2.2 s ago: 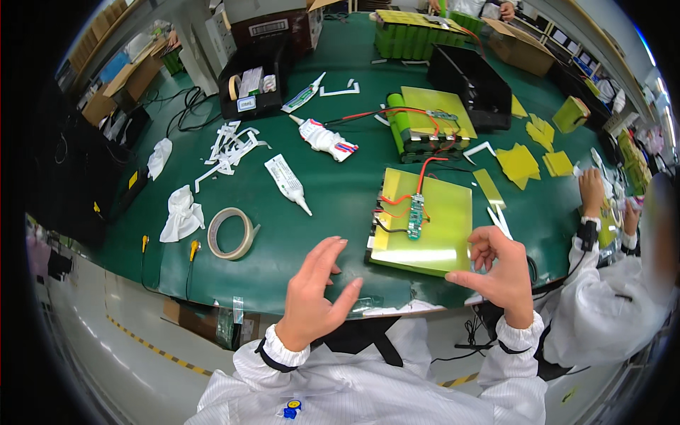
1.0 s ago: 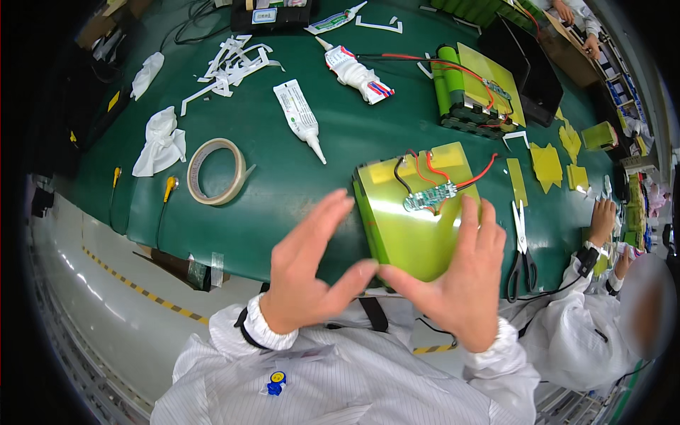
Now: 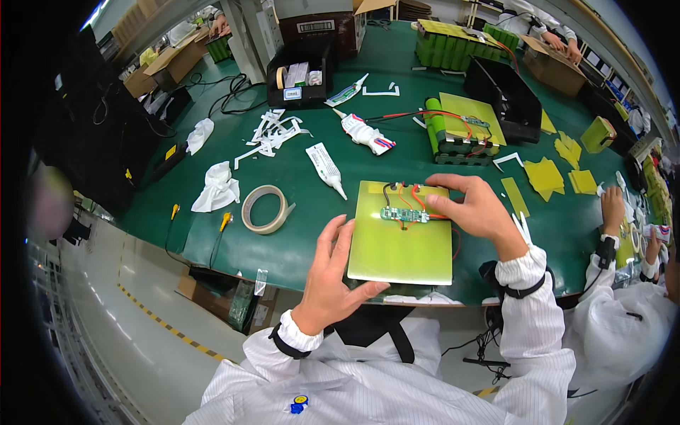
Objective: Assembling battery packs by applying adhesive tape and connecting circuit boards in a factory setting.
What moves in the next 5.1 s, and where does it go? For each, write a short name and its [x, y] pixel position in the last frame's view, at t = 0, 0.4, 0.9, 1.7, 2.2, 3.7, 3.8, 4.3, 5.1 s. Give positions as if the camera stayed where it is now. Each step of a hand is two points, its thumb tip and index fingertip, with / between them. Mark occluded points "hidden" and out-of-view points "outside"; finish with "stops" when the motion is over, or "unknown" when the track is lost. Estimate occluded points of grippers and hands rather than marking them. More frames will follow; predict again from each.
green battery pack with yellow cover and circuit board: [403, 234] [405, 243] [408, 244] [411, 235] [408, 220] [416, 227] [418, 221] stops
left hand: [388, 284]/[350, 220] [389, 293]/[358, 211] [391, 301]/[361, 211] [392, 286]/[363, 203] [392, 269]/[362, 197] [404, 267]/[371, 199] [406, 267]/[372, 200] [408, 266]/[379, 204] [399, 263]/[383, 204]
right hand: [430, 199]/[432, 185] [429, 200]/[431, 196] [437, 207]/[435, 203] [438, 188]/[431, 182] [434, 176]/[426, 170] [442, 197]/[446, 180] [429, 238]/[445, 185] [438, 283]/[443, 182] [432, 283]/[440, 180]

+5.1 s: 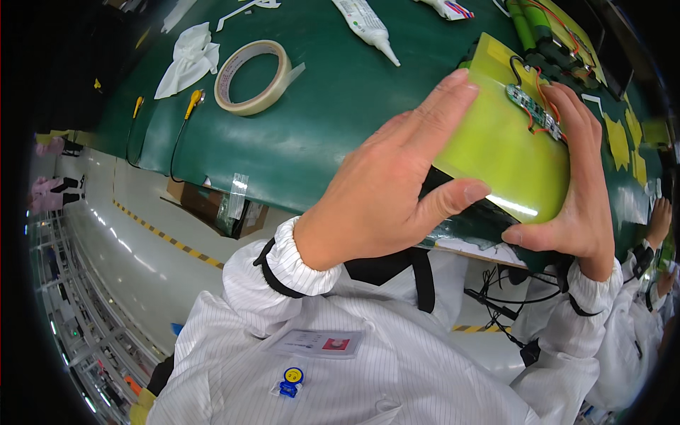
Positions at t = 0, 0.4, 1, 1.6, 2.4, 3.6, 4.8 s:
green battery pack with yellow cover and circuit board: [505, 133] [509, 138] [511, 135] [516, 136] [516, 165] [508, 145] [483, 108]
left hand: [483, 199]/[468, 89] [481, 186]/[461, 84] [473, 173]/[459, 79] [463, 166]/[464, 110] [483, 206]/[490, 127] [455, 168]/[453, 102] [413, 190]/[418, 117]
right hand: [507, 233]/[551, 88] [517, 255]/[550, 93] [521, 224]/[544, 91] [526, 218]/[545, 90] unknown

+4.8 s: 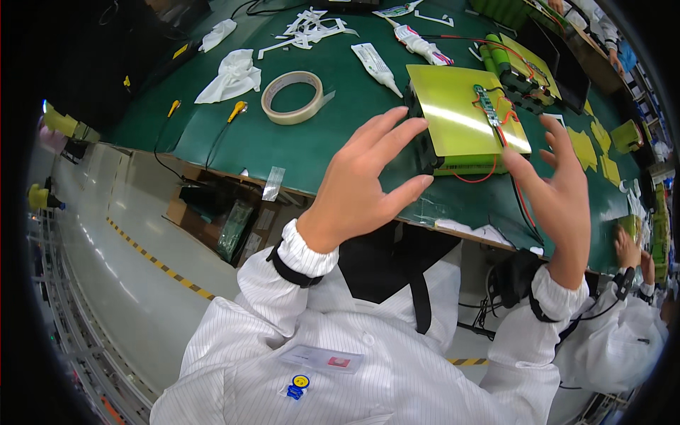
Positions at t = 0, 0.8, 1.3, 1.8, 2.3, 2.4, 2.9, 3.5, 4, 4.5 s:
strip of clear filament tape: [273, 183] [273, 183] [273, 183] [273, 183] [273, 183] [275, 187] [285, 174] [329, 119] [292, 252] [358, 241]
left hand: [419, 184]/[423, 126] [245, 206]/[262, 173] [359, 211]/[376, 188] [241, 211]/[269, 174] [250, 214]/[271, 173] [251, 215]/[270, 174] [257, 211]/[275, 171] [263, 205]/[273, 171] [296, 193]/[300, 225] [350, 204]/[352, 214]
right hand: [511, 156]/[547, 126] [305, 225]/[299, 196] [473, 204]/[481, 190] [294, 209]/[285, 185] [298, 199]/[302, 175] [291, 203]/[292, 182] [306, 170]/[315, 174] [342, 130]/[355, 133] [331, 258]/[378, 235] [385, 245]/[433, 238]

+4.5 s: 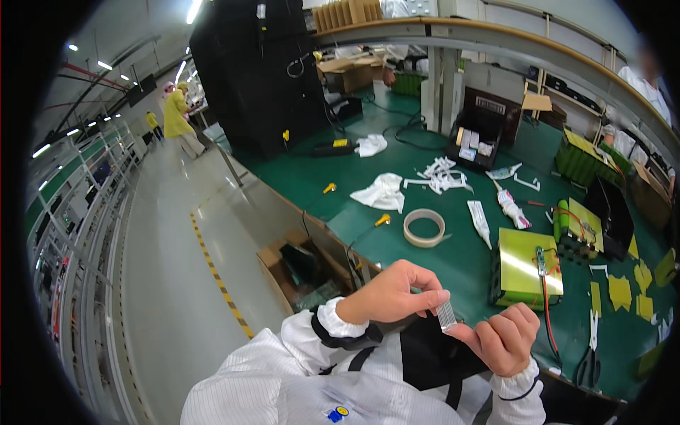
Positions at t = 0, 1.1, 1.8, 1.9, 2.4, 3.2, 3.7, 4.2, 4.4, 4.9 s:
strip of clear filament tape: [445, 313] [499, 314] [575, 251] [573, 249] [568, 256] [570, 269] [576, 273] [578, 268] [581, 266] [580, 276]
left hand: [444, 297]/[441, 305] [477, 313]/[478, 309] [484, 302]/[512, 230] [482, 301]/[512, 232] [499, 305]/[527, 237] [493, 294]/[534, 271] [486, 298]/[519, 295] [529, 286]/[566, 264] [523, 285]/[557, 255] [528, 292]/[562, 265]
right hand: [455, 326]/[484, 325] [488, 332]/[494, 327] [524, 300]/[575, 260] [525, 298]/[575, 258] [531, 298]/[570, 262] [532, 298]/[570, 267] [534, 297]/[572, 268] [533, 299]/[574, 272] [533, 300]/[575, 274] [529, 303]/[576, 278]

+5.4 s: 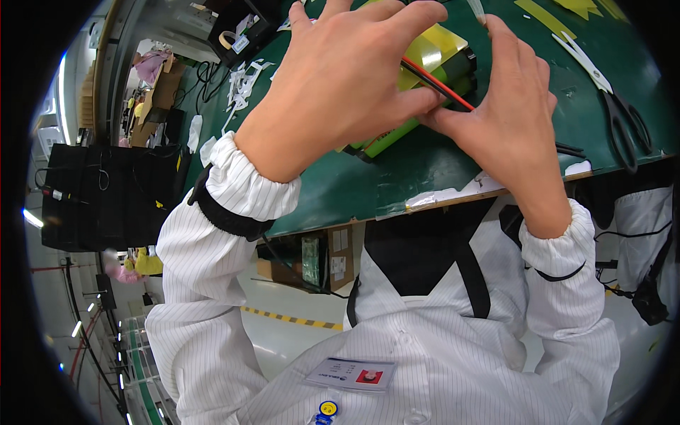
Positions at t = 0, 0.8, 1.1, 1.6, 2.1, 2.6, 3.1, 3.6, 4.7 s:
green battery pack with yellow cover and circuit board: [409, 72] [377, 79] stops
strip of clear filament tape: [477, 10] [480, 4] [481, 5] outside [486, 108] [422, 119] [425, 116] [427, 110] [425, 105]
left hand: [437, 94]/[440, 8] [399, 220]/[419, 158] [439, 209]/[396, 127] [450, 206]/[401, 116] [459, 206]/[411, 112] [439, 201]/[404, 117] [438, 200]/[410, 113] [442, 202]/[413, 112] [426, 194]/[412, 115]
right hand: [436, 109]/[486, 19] [429, 111]/[498, 24] [431, 112]/[498, 27] [442, 105]/[502, 23] [487, 171]/[508, 131] [437, 141]/[428, 145] [437, 142]/[431, 138] [438, 140]/[435, 134] [433, 113]/[441, 139]

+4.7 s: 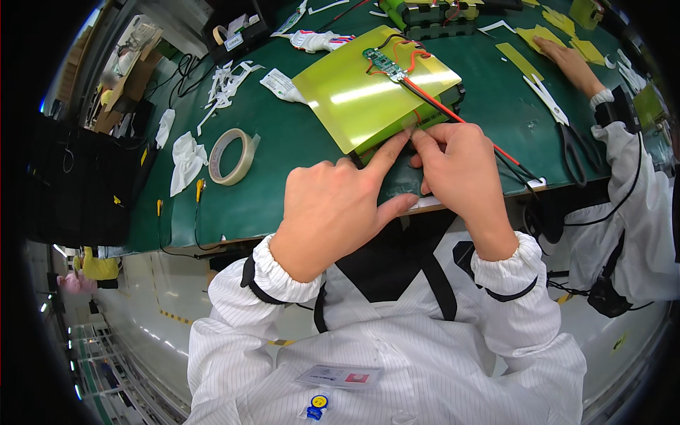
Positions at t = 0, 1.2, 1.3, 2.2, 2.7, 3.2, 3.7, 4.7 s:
left hand: [404, 203]/[399, 133] [386, 144]/[363, 118] [388, 134]/[372, 69] [390, 125]/[391, 67] [389, 125]/[393, 64] [374, 125]/[394, 38] [395, 120]/[382, 25] [328, 75]/[329, 78]
right hand: [417, 133]/[420, 157] [413, 138]/[418, 154] [417, 139]/[420, 154] [417, 149]/[419, 161] [463, 116]/[476, 72] [412, 120]/[444, 57] [410, 132]/[440, 69] [429, 144]/[463, 127]

